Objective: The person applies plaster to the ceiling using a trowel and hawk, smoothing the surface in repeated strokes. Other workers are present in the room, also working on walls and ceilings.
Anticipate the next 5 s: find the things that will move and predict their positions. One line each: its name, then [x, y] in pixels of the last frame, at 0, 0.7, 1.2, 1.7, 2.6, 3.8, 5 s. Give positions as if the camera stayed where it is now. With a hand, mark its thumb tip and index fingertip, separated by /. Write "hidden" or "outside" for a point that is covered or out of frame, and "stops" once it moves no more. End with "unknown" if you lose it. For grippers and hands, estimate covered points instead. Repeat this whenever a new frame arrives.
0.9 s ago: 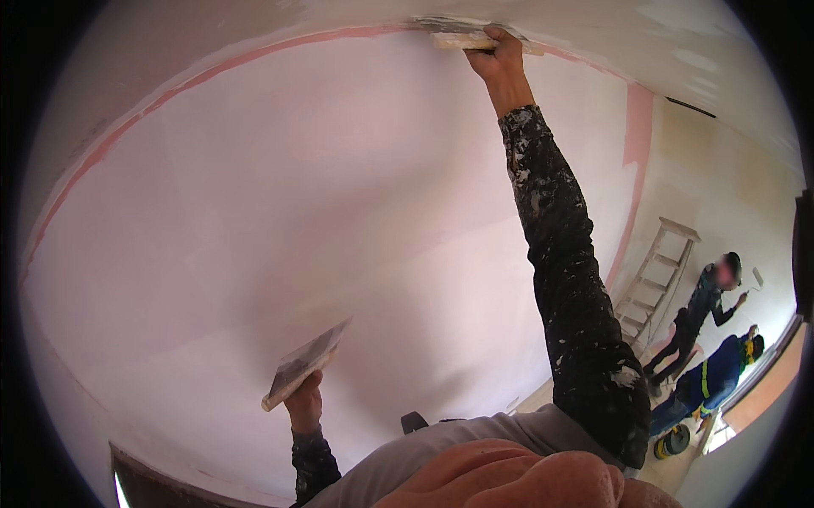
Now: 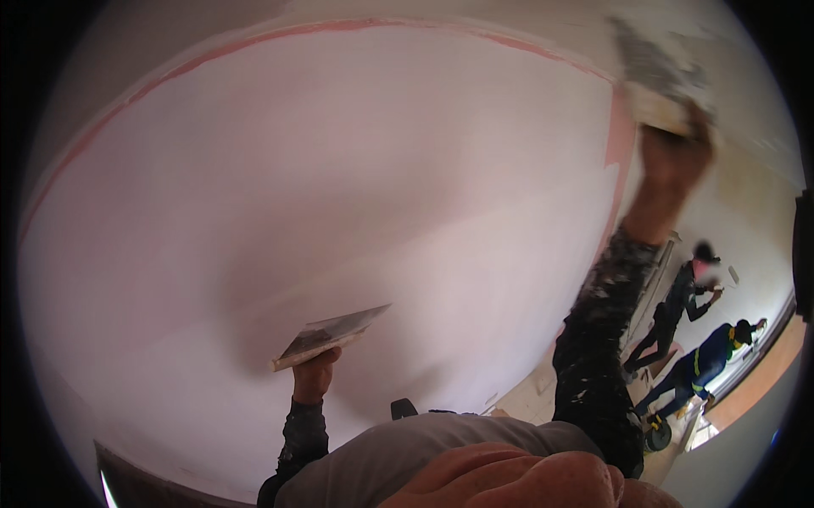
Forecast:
wide plaster-coated scraper with wooden grip: [659, 79] [604, 47] [505, 81] [467, 67] [556, 277] [433, 107] hidden
dark metal scraper with wooden grip: [326, 337] [303, 363] [326, 440] [326, 439] [391, 293] [350, 342] [334, 368]
left hand: [335, 355]/[322, 337] [307, 379]/[294, 362] [333, 453]/[317, 437] [330, 451]/[315, 434] [382, 314]/[379, 291] [365, 353]/[360, 333] [340, 380]/[335, 367]
right hand: [685, 92]/[676, 69] [609, 47]/[597, 34] [537, 80]/[520, 58] [519, 67]/[494, 54] [507, 304]/[545, 301] [462, 106]/[451, 90] [428, 75]/[413, 73]

